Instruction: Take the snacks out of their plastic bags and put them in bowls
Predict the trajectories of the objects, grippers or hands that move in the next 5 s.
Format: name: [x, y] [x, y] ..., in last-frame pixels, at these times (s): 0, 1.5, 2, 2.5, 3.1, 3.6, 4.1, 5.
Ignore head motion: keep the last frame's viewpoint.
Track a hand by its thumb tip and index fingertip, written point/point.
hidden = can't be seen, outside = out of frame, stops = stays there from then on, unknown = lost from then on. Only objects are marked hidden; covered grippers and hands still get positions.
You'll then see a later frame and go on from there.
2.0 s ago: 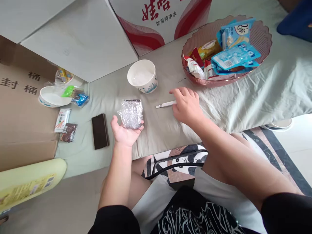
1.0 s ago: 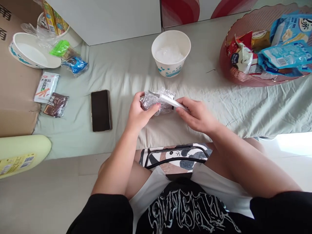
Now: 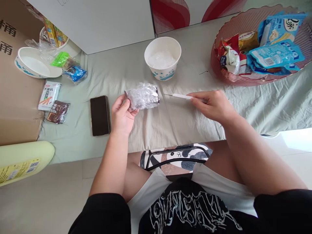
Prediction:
white craft knife: [184, 97] [197, 90] stops
brown snack packets: [143, 98] [162, 105] [166, 108] [184, 112] [184, 107] [211, 82] [248, 42] [248, 42]
clear plastic wrap: [143, 96] [156, 106] [165, 104] [157, 112] [141, 114] [154, 112] [163, 111] [163, 129]
left hand: [131, 98]/[130, 95] [140, 104]/[133, 96] [142, 99]/[142, 110] [91, 88]/[109, 103] [75, 93]/[79, 103] unknown
right hand: [192, 99]/[185, 101] [218, 95]/[209, 93] [173, 110]/[171, 108] [183, 97]/[180, 104] [189, 100]/[186, 96] [212, 86]/[236, 57] [209, 97]/[205, 81] [183, 110]/[177, 110]

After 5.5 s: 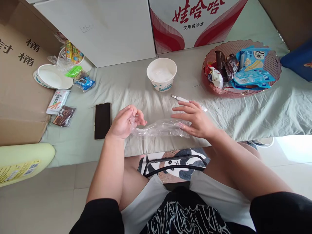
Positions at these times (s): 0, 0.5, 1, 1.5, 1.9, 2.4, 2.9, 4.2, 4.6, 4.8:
clear plastic wrap: [160, 129] [164, 125] [169, 108] [164, 121] [156, 124] [162, 122] hidden [153, 124] [155, 125] [155, 122]
left hand: [136, 106]/[131, 117] [131, 102]/[129, 111] [129, 95]/[137, 101] [151, 118]/[149, 111] [152, 107]/[156, 112] [157, 115]/[159, 116] [146, 132]/[149, 123] [129, 102]/[127, 105] [131, 101]/[130, 111] [132, 101]/[131, 116]
right hand: [177, 123]/[170, 116] [185, 118]/[169, 124] [193, 112]/[178, 97] [182, 120]/[169, 104] [172, 130]/[159, 114] [172, 124]/[161, 110] unknown

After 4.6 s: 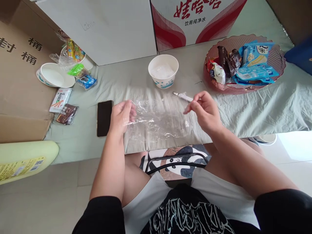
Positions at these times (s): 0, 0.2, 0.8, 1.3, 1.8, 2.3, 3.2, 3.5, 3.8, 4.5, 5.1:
clear plastic wrap: [157, 121] [157, 119] [160, 116] [167, 120] [165, 116] [173, 125] [168, 110] [181, 131] [169, 135] [169, 116] [164, 112]
left hand: [133, 98]/[132, 108] [133, 98]/[132, 112] [136, 101]/[132, 110] [129, 104]/[124, 104] [128, 99]/[123, 106] [122, 104]/[116, 115] [132, 109]/[129, 99] [141, 112]/[142, 104] [144, 110]/[146, 97] [162, 117]/[159, 120] [151, 114]/[143, 105]
right hand: [188, 100]/[192, 104] [176, 113]/[181, 104] [183, 103]/[185, 106] [197, 101]/[190, 99] [201, 105]/[200, 110] [211, 107]/[209, 110] [199, 106]/[196, 92] [197, 97]/[185, 102] [173, 134]/[174, 131] [174, 113]/[178, 113] [178, 113]/[177, 105]

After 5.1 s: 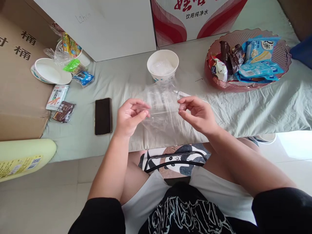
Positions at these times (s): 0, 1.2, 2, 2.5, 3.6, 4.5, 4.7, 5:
clear plastic wrap: [163, 110] [162, 116] [164, 113] [170, 113] [188, 95] hidden hidden hidden
left hand: [150, 113]/[142, 103] [153, 112]/[152, 111] [155, 112]/[151, 114] [171, 117]/[167, 104] [150, 101]/[151, 103] [115, 105]/[115, 110] [116, 106]/[116, 111] [138, 116]/[141, 120]
right hand: [178, 111]/[176, 103] [169, 114]/[175, 116] [175, 109]/[180, 111] [172, 115]/[178, 117] [186, 101]/[193, 103] unknown

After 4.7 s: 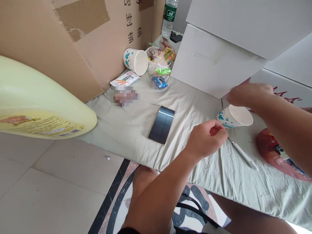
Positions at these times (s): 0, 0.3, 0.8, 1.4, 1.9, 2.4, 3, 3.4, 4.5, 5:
white craft knife: [243, 153] [243, 153] [243, 153] [243, 153] [240, 148] [235, 144] [239, 145] [238, 145] [240, 147] [240, 147]
blue snack packets: [159, 82] [159, 82] [188, 102] [218, 134] [215, 126] [221, 132] [219, 139] [220, 145] [222, 146] [233, 147]
clear plastic wrap: [159, 81] [159, 81] [186, 102] [218, 134] [214, 125] [221, 132] [218, 138] [220, 143] [219, 142] [230, 144]
left hand: [225, 133]/[223, 136] [211, 144]/[209, 148] [213, 146]/[206, 147] [232, 139]/[215, 129] [230, 131]/[216, 118] [235, 141]/[221, 124] [229, 142]/[214, 130] [224, 149]/[222, 142] [211, 138]/[211, 129] [225, 145]/[222, 148]
right hand: [216, 94]/[222, 96] [167, 100]/[158, 87] [189, 114]/[188, 107] [238, 158]/[235, 149] [247, 155]/[242, 151] [246, 153]/[235, 150] [247, 151]/[239, 148] [243, 153]/[238, 145] [251, 159]/[255, 151] [256, 162]/[255, 163]

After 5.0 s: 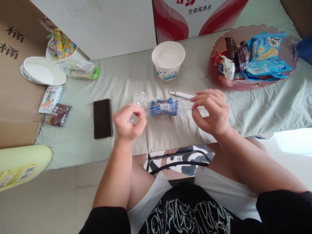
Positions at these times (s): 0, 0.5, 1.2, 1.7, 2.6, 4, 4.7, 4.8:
blue snack packets: [164, 107] [164, 112] [165, 115] [168, 115] [171, 113] [272, 60] [305, 32] [305, 32]
clear plastic wrap: [160, 106] [159, 121] [164, 129] [160, 129] [159, 100] [165, 107] [165, 106] [164, 109]
left hand: [144, 115]/[142, 119] [152, 115]/[151, 118] [161, 121]/[158, 114] [153, 103]/[150, 108] [141, 94]/[140, 97] [144, 96]/[142, 100] [148, 95]/[146, 101] [149, 96]/[148, 101]
right hand: [191, 108]/[191, 110] [183, 121]/[179, 123] [182, 116]/[178, 102] [168, 121]/[172, 105] [171, 116]/[168, 108] [274, 69]/[262, 54] [253, 81]/[235, 74] [219, 96]/[205, 93]

